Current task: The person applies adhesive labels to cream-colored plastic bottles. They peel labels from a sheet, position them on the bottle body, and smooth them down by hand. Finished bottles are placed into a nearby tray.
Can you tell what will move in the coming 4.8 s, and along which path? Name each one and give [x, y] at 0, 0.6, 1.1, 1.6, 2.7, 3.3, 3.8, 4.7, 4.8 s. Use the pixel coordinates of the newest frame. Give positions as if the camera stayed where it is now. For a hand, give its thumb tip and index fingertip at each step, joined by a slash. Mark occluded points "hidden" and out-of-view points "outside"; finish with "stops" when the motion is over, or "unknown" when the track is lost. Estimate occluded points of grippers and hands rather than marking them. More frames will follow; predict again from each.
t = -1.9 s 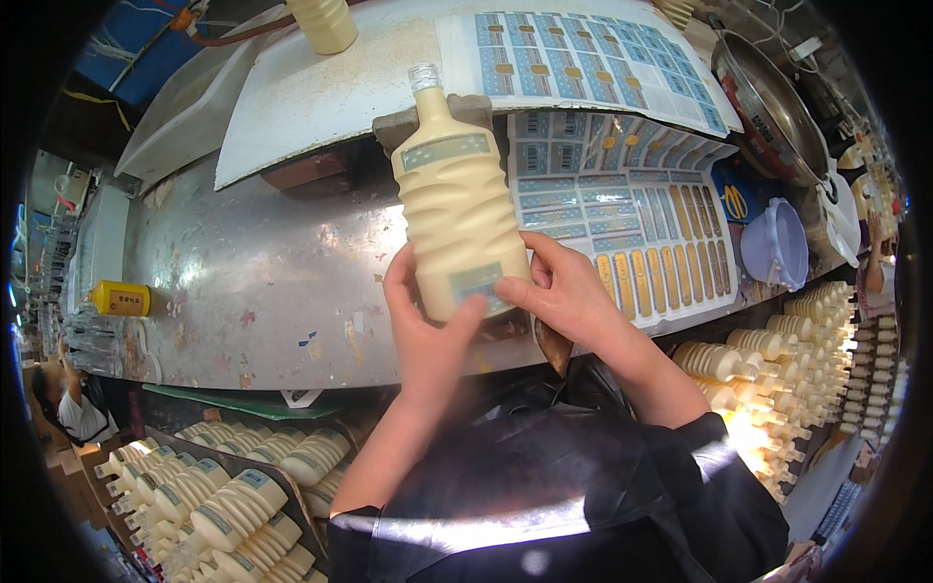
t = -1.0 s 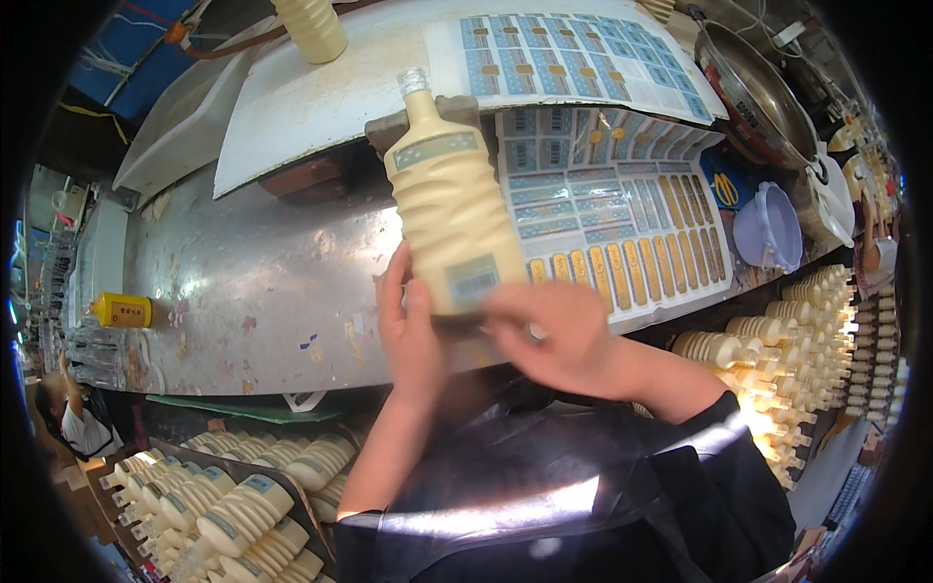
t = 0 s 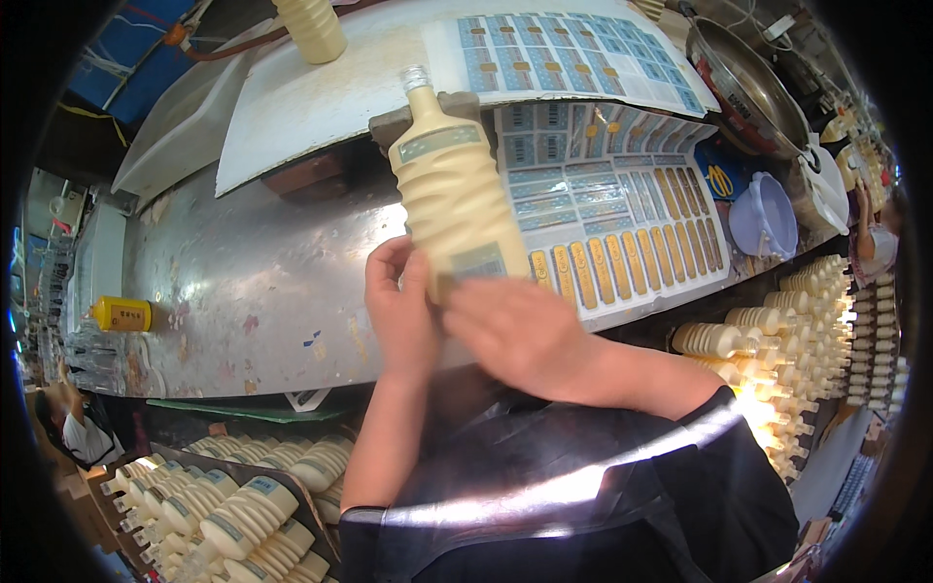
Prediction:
brown flat scraper: [449, 310] [487, 274] [505, 266] hidden hidden [574, 339] [528, 214] [513, 204] [513, 205]
gold strip label: [542, 277] [542, 277] [542, 277] [542, 277] [542, 277] [506, 256] [441, 161] [431, 157] [431, 158]
left hand: [416, 255]/[407, 240] [452, 275]/[412, 248] [452, 275]/[402, 246] [446, 293]/[400, 249] [475, 301]/[458, 248] [498, 263]/[493, 250] [403, 167]/[399, 172] [395, 175]/[392, 176] [396, 176]/[392, 175]
right hand: [479, 337]/[465, 318] [504, 273]/[511, 238] [510, 261]/[520, 234] [486, 327]/[473, 305] [564, 343]/[560, 332] [542, 264]/[519, 239] [477, 152]/[478, 164] [463, 147]/[479, 157] [463, 147]/[479, 157]

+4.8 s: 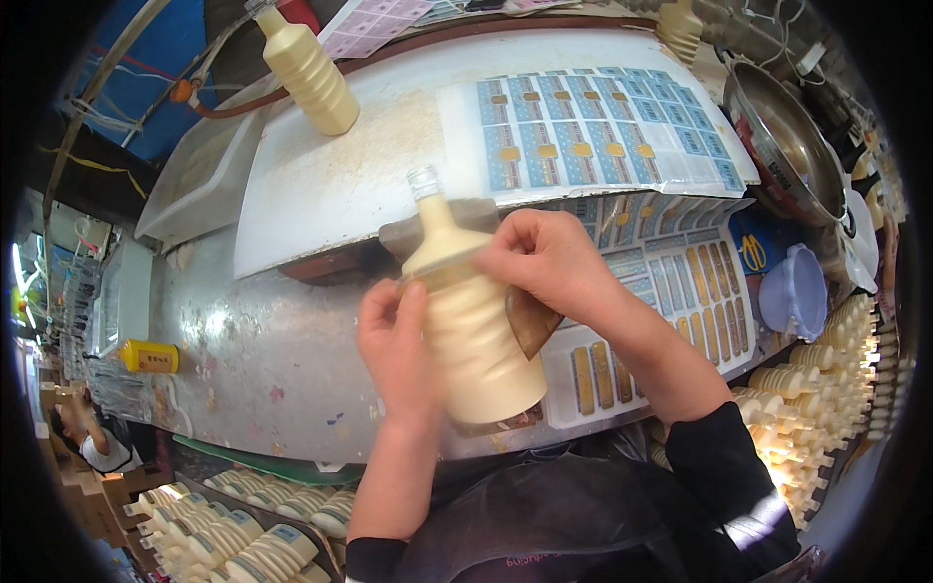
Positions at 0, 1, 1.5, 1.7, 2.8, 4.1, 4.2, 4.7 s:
brown flat scraper: [531, 322] [525, 323] [529, 321] [541, 318] [533, 322] [544, 299] [535, 256] [530, 267]
left hand: [411, 286]/[407, 284] [438, 260]/[417, 246] stops
right hand: [480, 258]/[499, 265] [473, 259]/[488, 238] [476, 253]/[484, 236] [485, 240]/[482, 232] [479, 249]/[483, 239] [501, 228]/[492, 229] [525, 208]/[509, 205] [532, 253]/[528, 233]

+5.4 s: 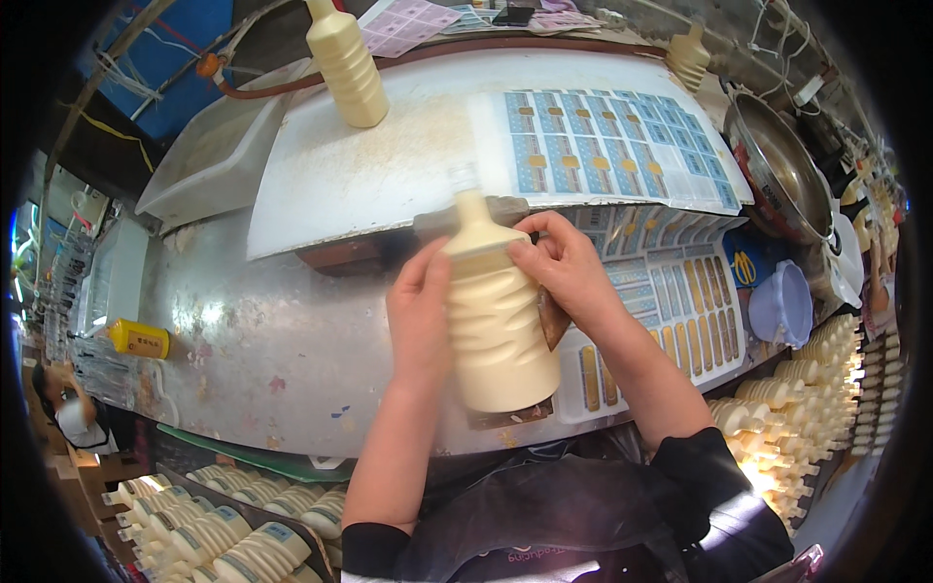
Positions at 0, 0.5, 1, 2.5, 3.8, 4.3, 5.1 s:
brown flat scraper: [553, 318] [561, 311] [556, 313] [502, 218] [461, 204] [519, 213] [500, 208]
left hand: [440, 256]/[448, 240] [436, 254]/[447, 247] [434, 252]/[450, 247] [454, 259]/[447, 250] [529, 299]/[469, 239] [452, 260]/[460, 254] [507, 316]/[434, 265]
right hand: [510, 250]/[516, 239] [521, 247]/[522, 236] [524, 242]/[522, 237] [513, 212]/[512, 173] [466, 219]/[466, 185] [529, 211]/[524, 172] [519, 209]/[517, 171]

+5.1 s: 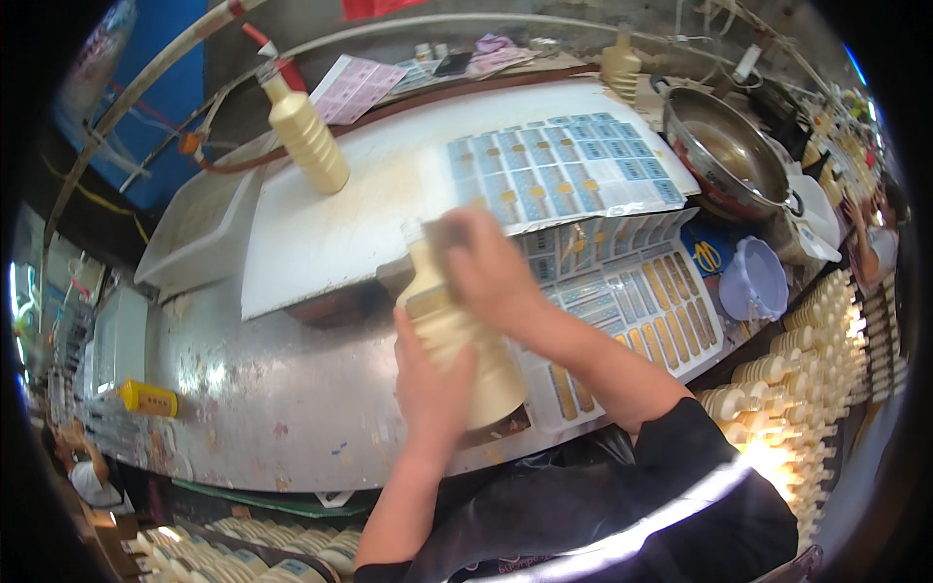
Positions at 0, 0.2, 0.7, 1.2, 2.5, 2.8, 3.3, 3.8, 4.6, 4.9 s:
brown flat scraper: [445, 251] [448, 253] [456, 258] [594, 275] hidden [556, 431] [549, 431] [546, 430] [529, 373] [494, 387]
gold strip label: [429, 302] [430, 301] [433, 298] [428, 299] [436, 285] stops
blue label with gold seal: [590, 189] [590, 189] [590, 189] [590, 189] [476, 395] stops
left hand: [467, 344]/[399, 309] [464, 349]/[405, 314] [479, 361]/[403, 307] [461, 396]/[398, 357] [457, 395]/[418, 366] [450, 399]/[415, 365] [459, 395]/[416, 364] [455, 401]/[415, 364] [463, 401]/[410, 363] [439, 401]/[416, 366]
right hand: [460, 248]/[455, 216] [391, 274]/[389, 253] [473, 262]/[468, 224] [593, 231]/[590, 208] [548, 396]/[522, 387] [515, 384]/[511, 353] [497, 397]/[501, 357] [501, 385]/[496, 355] [530, 359]/[517, 348] [515, 409]/[501, 390]

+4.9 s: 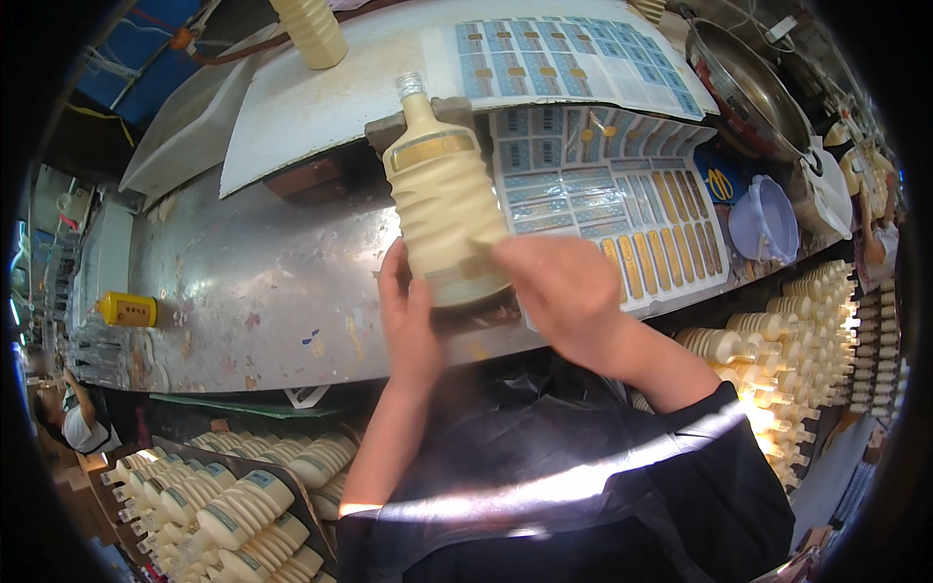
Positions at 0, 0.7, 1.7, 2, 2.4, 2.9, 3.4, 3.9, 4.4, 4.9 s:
cream ribbed plastic bottle: [445, 204] [446, 205] [454, 195] [451, 198] [449, 203] [448, 202] [448, 204] [445, 202] [430, 218] [416, 241]
brown flat scraper: [487, 255] [532, 270] [403, 308] [439, 300] [534, 269] [532, 259] [523, 272] [511, 272] [423, 191] [487, 291]
gold strip label: [432, 149] [430, 150] [438, 142] [436, 144] [434, 146] [433, 147] [437, 150] [435, 152] [419, 170] [379, 198]
blue label with gold seal: [464, 275] [467, 276] [482, 257] [478, 264] [474, 273] [472, 269] [476, 269] [465, 273] [476, 308] [488, 283]
left hand: [423, 278]/[401, 241] [419, 280]/[402, 247] [384, 282]/[415, 253] [400, 284]/[412, 252] [436, 277]/[409, 244] [429, 274]/[417, 242] [437, 278]/[420, 247] [372, 199]/[382, 178] [368, 129]/[397, 125] [341, 158]/[355, 159]
right hand: [509, 286]/[495, 258] [538, 263]/[546, 231] [437, 343]/[420, 330] [446, 301]/[439, 284] [537, 262]/[540, 233] [532, 258]/[532, 229] [531, 265]/[527, 235] [521, 262]/[521, 233] [473, 200]/[464, 163] [512, 308]/[498, 302]

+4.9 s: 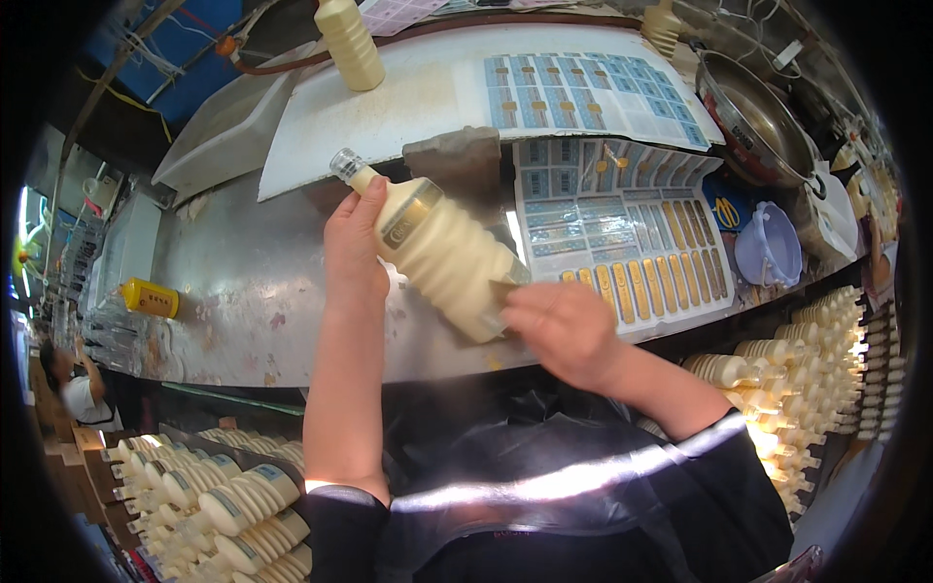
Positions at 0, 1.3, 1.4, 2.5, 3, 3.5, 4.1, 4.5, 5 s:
cream ribbed plastic bottle: [442, 255] outside outside outside hidden hidden hidden hidden hidden
brown flat scraper: [504, 300] [436, 215] [425, 213] [386, 190] [397, 34] [344, 13] [520, 32] [589, 187] hidden
gold strip label: [410, 214] outside outside hidden hidden hidden hidden hidden hidden
blue label with gold seal: [504, 299] outside outside hidden hidden hidden hidden hidden hidden
cream ribbed plastic bottle: [350, 41] [350, 41] [350, 41] [350, 41] [350, 41] [361, 51] [439, 132] [475, 241] [451, 234]
left hand: [378, 175]/[389, 177] outside outside outside unknown
right hand: [526, 318]/[513, 310] [432, 202]/[409, 176] [420, 194]/[397, 172] [363, 162]/[353, 155] [354, 3]/outside outside outside [539, 131]/[529, 131] [580, 364]/[577, 330]

